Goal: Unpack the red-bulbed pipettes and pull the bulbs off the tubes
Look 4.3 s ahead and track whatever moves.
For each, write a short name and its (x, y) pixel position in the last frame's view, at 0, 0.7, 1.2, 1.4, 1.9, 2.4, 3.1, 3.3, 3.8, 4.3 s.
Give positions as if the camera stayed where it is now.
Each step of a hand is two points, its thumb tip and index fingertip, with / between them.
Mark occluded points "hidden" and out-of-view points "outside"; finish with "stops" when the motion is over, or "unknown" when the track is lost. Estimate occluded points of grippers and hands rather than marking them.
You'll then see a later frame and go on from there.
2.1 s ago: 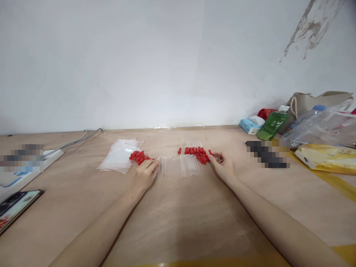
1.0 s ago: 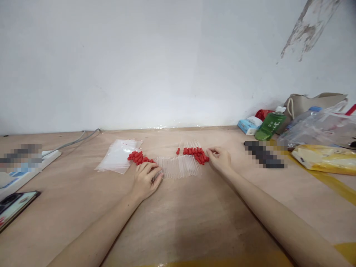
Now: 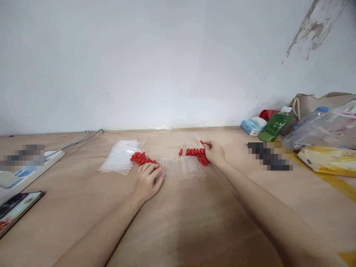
red rubber bulb: (202, 143) (189, 181) (187, 187) (187, 188) (189, 190) (212, 161) stops
clear pipette tube: (199, 138) (178, 181) (178, 186) (178, 187) (180, 190) (168, 168) (168, 167) hidden hidden hidden
left hand: (163, 174)/(165, 170) (177, 182)/(180, 180) (176, 185)/(179, 185) (175, 185)/(179, 186) (177, 187)/(180, 188) (159, 176)/(167, 166) (169, 173)/(171, 170) stops
right hand: (205, 145)/(203, 145) (193, 183)/(187, 178) (191, 187)/(189, 187) (192, 189)/(189, 189) (194, 191)/(192, 192) (214, 164)/(209, 158) (213, 156)/(213, 157) (215, 155)/(213, 160) (207, 149)/(208, 152) (200, 150)/(205, 150)

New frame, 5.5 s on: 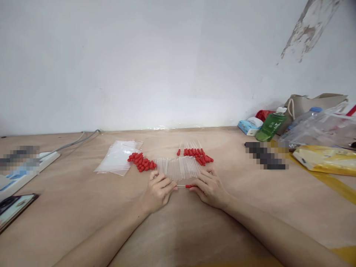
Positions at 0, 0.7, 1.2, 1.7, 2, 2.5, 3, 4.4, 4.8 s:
red rubber bulb: (189, 186) (204, 174) (216, 151) (207, 153) (208, 156) hidden hidden hidden hidden
clear pipette tube: (179, 186) (170, 175) (160, 166) hidden hidden hidden hidden hidden hidden
red rubber bulb: (179, 152) (179, 152) (179, 152) (179, 152) (179, 152) (179, 152) hidden (189, 188) (192, 188)
clear pipette tube: (180, 145) (180, 145) (180, 145) (180, 145) (180, 145) (180, 145) hidden (181, 188) (183, 188)
left hand: (175, 186)/(178, 186) (163, 179)/(168, 176) (159, 167)/(162, 165) (167, 177)/(167, 171) (168, 180)/(167, 170) (160, 173)/(162, 170) (154, 175)/(157, 174) (177, 188)/(178, 187) (176, 188)/(177, 189)
right hand: (191, 187)/(193, 187) (205, 176)/(201, 175) (217, 154)/(219, 150) (208, 152)/(209, 153) (210, 153)/(210, 155) (191, 149)/(192, 151) (178, 150)/(180, 151) (198, 185)/(194, 187) (199, 189)/(198, 189)

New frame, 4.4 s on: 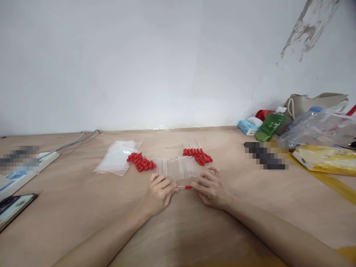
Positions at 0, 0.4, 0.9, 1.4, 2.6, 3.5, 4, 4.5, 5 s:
red rubber bulb: (189, 188) (191, 188) (206, 165) (208, 146) hidden hidden hidden hidden hidden
clear pipette tube: (180, 188) (182, 188) (160, 161) (164, 168) hidden hidden hidden hidden hidden
red rubber bulb: hidden hidden hidden hidden hidden hidden (198, 146) (202, 141) (186, 182)
clear pipette tube: hidden hidden hidden hidden hidden hidden (196, 141) (199, 133) (177, 181)
left hand: (176, 188)/(178, 187) (175, 188)/(176, 189) (157, 167)/(162, 161) (167, 174)/(168, 168) (167, 178)/(169, 169) (166, 178)/(170, 170) (166, 178)/(170, 170) (166, 178)/(169, 168) (175, 182)/(179, 178)
right hand: (198, 185)/(193, 187) (198, 189)/(197, 189) (208, 170)/(203, 162) (211, 145)/(215, 144) (201, 149)/(201, 152) (198, 153)/(198, 154) (199, 146)/(199, 151) (203, 145)/(203, 144) (196, 183)/(191, 184)

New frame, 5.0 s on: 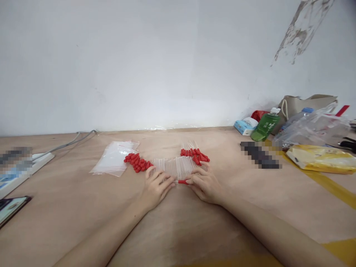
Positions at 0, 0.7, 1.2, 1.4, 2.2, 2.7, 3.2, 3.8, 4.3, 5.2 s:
red rubber bulb: (183, 182) (183, 186) (200, 171) (207, 159) (208, 156) hidden hidden hidden hidden hidden
clear pipette tube: (174, 182) (175, 186) (162, 176) (161, 162) hidden hidden hidden hidden hidden hidden
red rubber bulb: hidden hidden hidden hidden hidden hidden (197, 150) (189, 172) (185, 182) (199, 167)
clear pipette tube: hidden hidden hidden hidden hidden hidden (195, 145) (180, 171) (178, 181) (169, 169)
left hand: (172, 183)/(177, 178) (174, 187)/(176, 185) (158, 180)/(162, 176) (157, 173)/(163, 162) (171, 175)/(171, 170) (172, 183)/(174, 167) (170, 180)/(172, 169) (171, 175)/(176, 167) (175, 181)/(177, 181) (162, 173)/(169, 168)
right hand: (193, 183)/(189, 184) (187, 185)/(184, 185) (201, 174)/(197, 171) (207, 160)/(204, 155) (209, 152)/(207, 157) (199, 149)/(201, 151) (195, 151)/(199, 153) (192, 174)/(193, 176) (190, 182)/(190, 182) (200, 171)/(197, 168)

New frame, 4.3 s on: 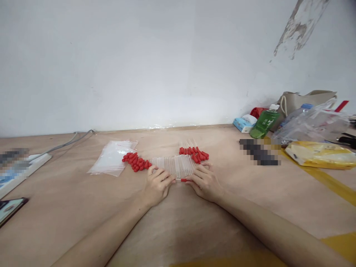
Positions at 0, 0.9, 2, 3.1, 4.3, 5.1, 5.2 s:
red rubber bulb: (184, 180) (198, 166) (208, 151) hidden hidden hidden hidden
clear pipette tube: (177, 180) (168, 167) hidden hidden hidden hidden hidden
red rubber bulb: hidden hidden hidden (198, 146) (187, 181) (210, 144) (210, 146)
clear pipette tube: hidden hidden hidden (194, 137) (179, 181) (165, 163) (167, 165)
left hand: (173, 180)/(175, 180) (160, 172)/(167, 167) (172, 176)/(173, 169) (163, 169)/(165, 163) (174, 182)/(176, 182) (162, 163)/(167, 160) (164, 164)/(168, 165)
right hand: (188, 180)/(188, 180) (199, 169)/(195, 166) (206, 149)/(205, 151) (196, 143)/(198, 147) (188, 182)/(192, 182) (211, 147)/(212, 144) (210, 147)/(211, 145)

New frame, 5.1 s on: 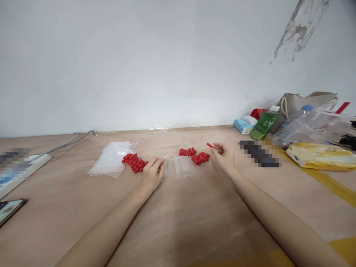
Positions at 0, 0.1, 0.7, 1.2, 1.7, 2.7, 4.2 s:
red rubber bulb: hidden hidden hidden hidden (195, 149) (190, 182) (205, 150)
clear pipette tube: hidden hidden hidden hidden (191, 143) (182, 182) (170, 168)
left hand: (162, 164)/(167, 161) (164, 166)/(168, 166) (172, 174)/(172, 168) (168, 172)/(168, 164) (172, 179)/(175, 171) (179, 183)/(181, 183) (175, 176)/(176, 168)
right hand: (211, 148)/(212, 145) (211, 148)/(212, 147) (208, 150)/(206, 151) (197, 146)/(200, 149) (194, 149)/(198, 147) (192, 181)/(191, 181) (206, 149)/(208, 150)

